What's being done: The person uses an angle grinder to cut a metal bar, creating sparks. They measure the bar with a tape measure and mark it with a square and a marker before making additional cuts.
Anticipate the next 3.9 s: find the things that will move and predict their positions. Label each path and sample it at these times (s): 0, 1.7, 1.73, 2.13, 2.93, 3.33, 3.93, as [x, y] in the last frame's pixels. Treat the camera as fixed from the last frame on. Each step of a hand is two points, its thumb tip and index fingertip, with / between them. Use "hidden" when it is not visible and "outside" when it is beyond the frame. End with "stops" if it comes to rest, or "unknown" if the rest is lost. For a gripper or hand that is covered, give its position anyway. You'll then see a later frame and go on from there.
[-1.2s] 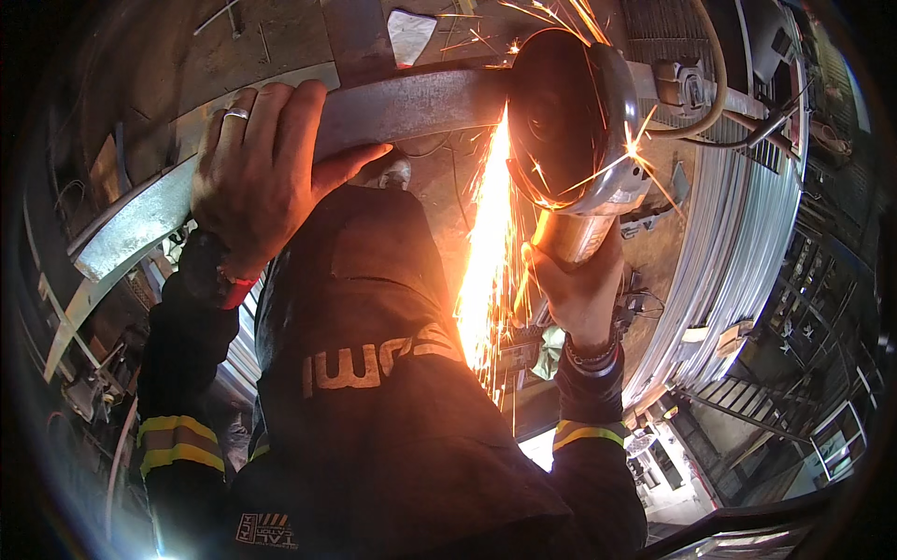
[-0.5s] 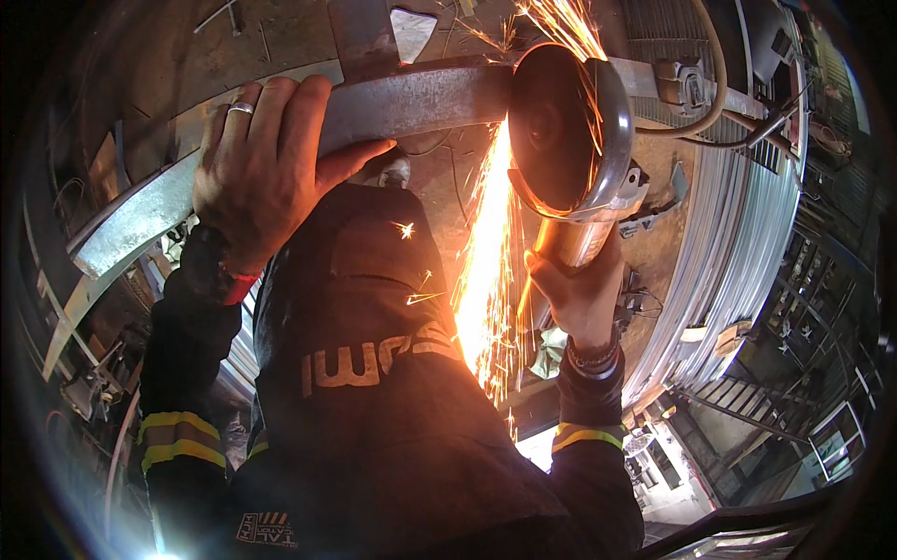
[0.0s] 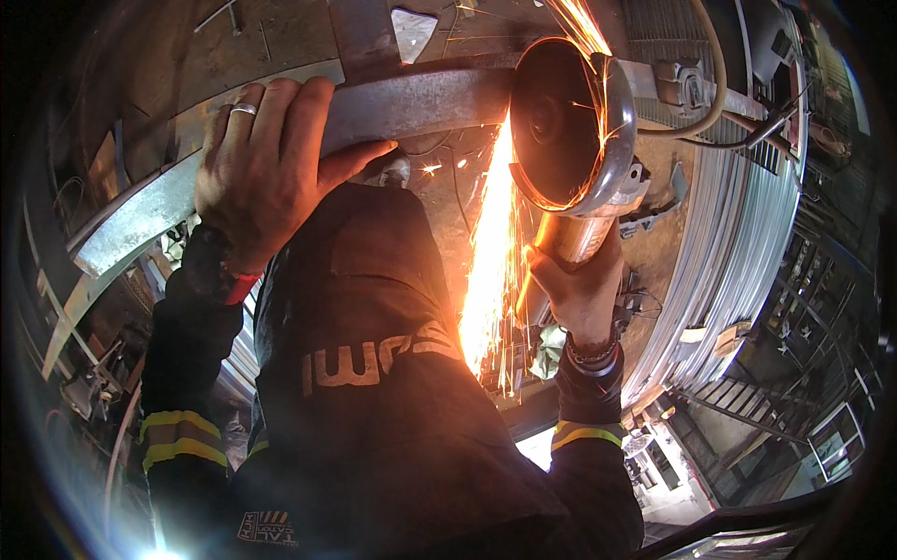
yellow angle grinder: [577, 221] [605, 219] [605, 219] [611, 225] [618, 203] [615, 219] [657, 295]
left hand: [371, 145]/[320, 89] [376, 163]/[313, 110] [377, 162]/[314, 105] [388, 157]/[323, 83] [393, 147]/[326, 99] [393, 148]/[327, 98] [362, 147]/[306, 67]
right hand: [536, 249]/[575, 195] [567, 285]/[590, 209] [570, 280]/[593, 207] [575, 277]/[600, 209] [585, 248]/[606, 170] [576, 260]/[603, 195] [626, 314]/[636, 276]

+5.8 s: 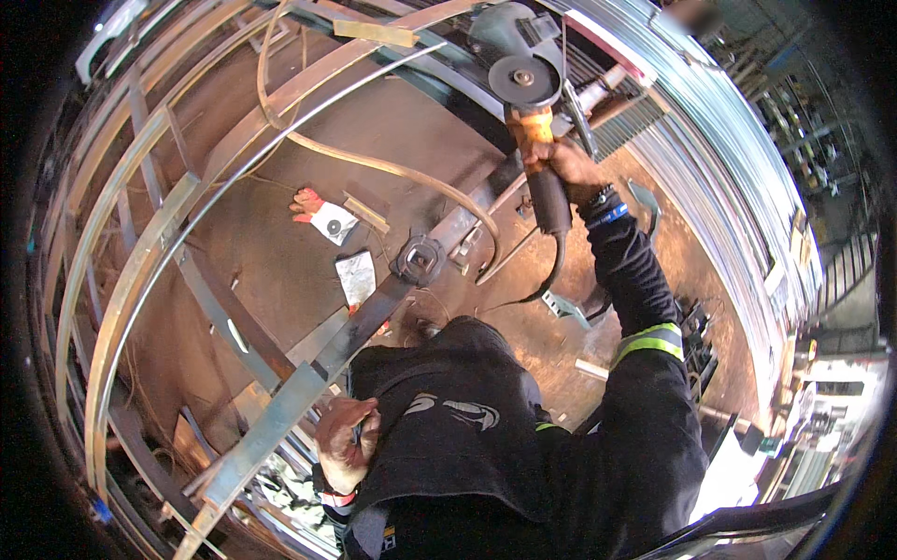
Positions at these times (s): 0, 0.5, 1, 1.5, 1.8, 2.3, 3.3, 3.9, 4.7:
yellow angle grinder: [535, 137] [510, 111] [502, 108] [517, 111] [514, 110] [518, 112] [522, 113] [522, 100] [465, 139]
left hand: [377, 416]/[372, 404] [382, 420]/[375, 410] [379, 428]/[374, 416] [387, 422]/[378, 409] [386, 422]/[378, 407] [391, 422]/[382, 409] [421, 407]/[406, 392] [416, 407]/[399, 393] [337, 467]/[325, 453]
right hand: [533, 153]/[530, 156] [507, 105]/[519, 112] [487, 139]/[519, 108] [503, 138]/[535, 109] [507, 142]/[532, 110] [512, 144]/[536, 111] [514, 146]/[526, 103] [525, 132]/[534, 88] [244, 322]/[255, 312]

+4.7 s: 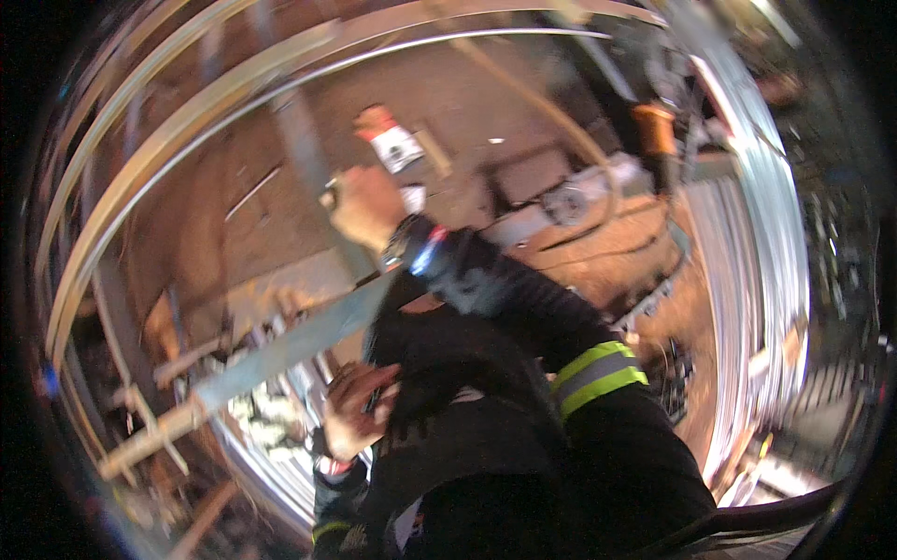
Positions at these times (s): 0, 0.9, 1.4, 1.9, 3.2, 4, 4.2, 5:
white chalk marker stick: hidden hidden hidden [713, 130] [674, 91] [661, 67] stops
left hand: [394, 389]/[391, 371] [653, 149]/[617, 123] [646, 151]/[612, 127] [648, 147]/[618, 126] [656, 152]/[624, 128] [646, 156]/[616, 125] stops
right hand: [330, 200]/[344, 195] [629, 210]/[640, 194] [627, 210]/[639, 191] [709, 139]/[705, 133] [679, 94]/[673, 86] [663, 64]/[661, 65] [662, 69]/[659, 70] [656, 69]/[654, 69]

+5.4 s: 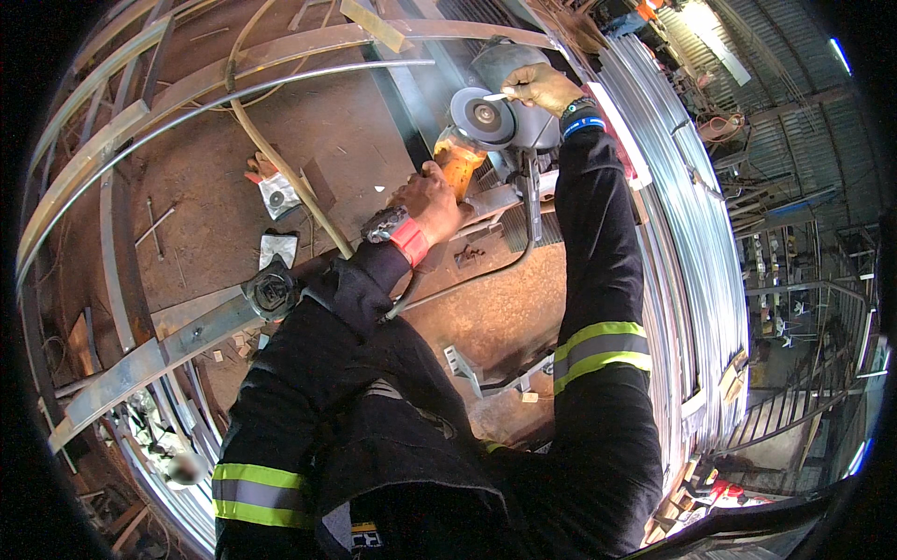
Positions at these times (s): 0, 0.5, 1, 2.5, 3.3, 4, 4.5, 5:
white chalk marker stick: [498, 97] [498, 98] [500, 99] hidden hidden [482, 269] [480, 270] [475, 272]
left hand: [468, 213]/[423, 171] [466, 210]/[425, 171] [463, 212]/[420, 167] [456, 199]/[413, 163] [456, 203]/[417, 171] [465, 194]/[421, 161] [469, 199]/[420, 170] [468, 201]/[426, 173]
right hand: [502, 93]/[504, 95] [503, 95]/[505, 97] [505, 96]/[508, 97] [402, 285]/[433, 266] [419, 283]/[446, 249] [450, 281]/[475, 241] [454, 270]/[459, 253] [448, 271]/[450, 259]

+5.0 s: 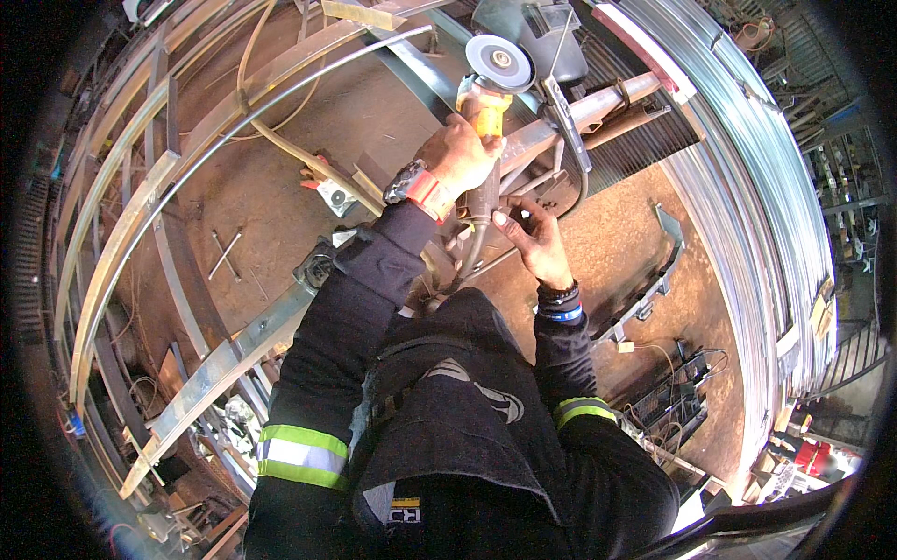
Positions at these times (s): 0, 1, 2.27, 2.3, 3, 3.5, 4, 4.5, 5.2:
yellow angle grinder: [484, 126] [466, 131] stops
black tape measure with green blade: [317, 269] [317, 269] [282, 339] [241, 365] [251, 460] [174, 431] [177, 431] [173, 428] [183, 437]
white chalk marker stick: [524, 214] hidden hidden hidden [280, 437] [252, 314] [252, 307] [278, 365] [231, 373]
left hand: [499, 145]/[452, 130] [310, 410]/[290, 389] [236, 400]/[232, 355] [238, 403]/[236, 359] [263, 477]/[258, 438] [173, 404]/[175, 408] [172, 411]/[173, 410] [171, 407]/[171, 406] [180, 421]/[178, 414]
right hand: [494, 218]/[498, 206] [551, 156]/[545, 150] [296, 358]/[303, 313] [286, 376]/[284, 334] [272, 458]/[270, 441] [242, 330]/[255, 321] [254, 327]/[259, 305] [278, 373]/[279, 357] [254, 401]/[225, 381]

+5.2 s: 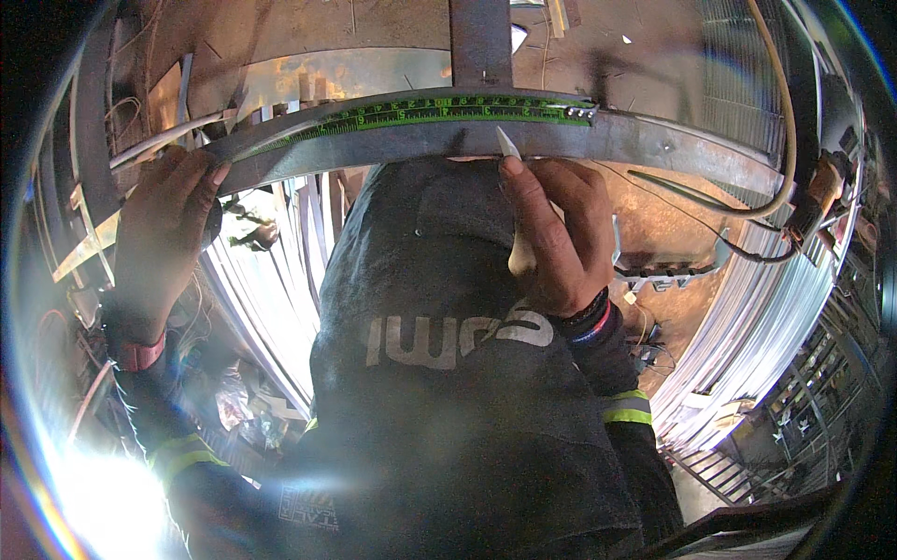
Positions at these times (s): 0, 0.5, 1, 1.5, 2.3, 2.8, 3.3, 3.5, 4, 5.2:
black tape measure with green blade: [207, 221] [210, 223] [209, 224] [194, 196] outside outside outside outside hidden hidden
white chalk marker stick: [507, 144] [504, 148] [501, 143] [685, 326] [738, 294] [761, 289] [788, 281] [774, 317] [634, 283] [607, 292]
metal try square: [90, 231] [90, 231] [90, 231] [90, 231] [90, 231] [90, 231] [109, 219] [93, 185] [413, 102] [471, 138]
left hand: [210, 180]/[208, 162] [205, 198]/[222, 164] [203, 197]/[214, 169] [217, 152]/[202, 126] outside outside [86, 195]/[85, 170] [60, 208]/[57, 184] [311, 39]/outside [372, 164]/[408, 73]
right hand: [512, 217]/[512, 161] [511, 223]/[501, 165] [509, 234]/[503, 159] [657, 341]/[692, 355] [729, 298]/[748, 297] [749, 261]/[762, 235] [780, 347]/[797, 314] [760, 347]/[774, 312] [642, 292]/[638, 277] [610, 303]/[613, 290]

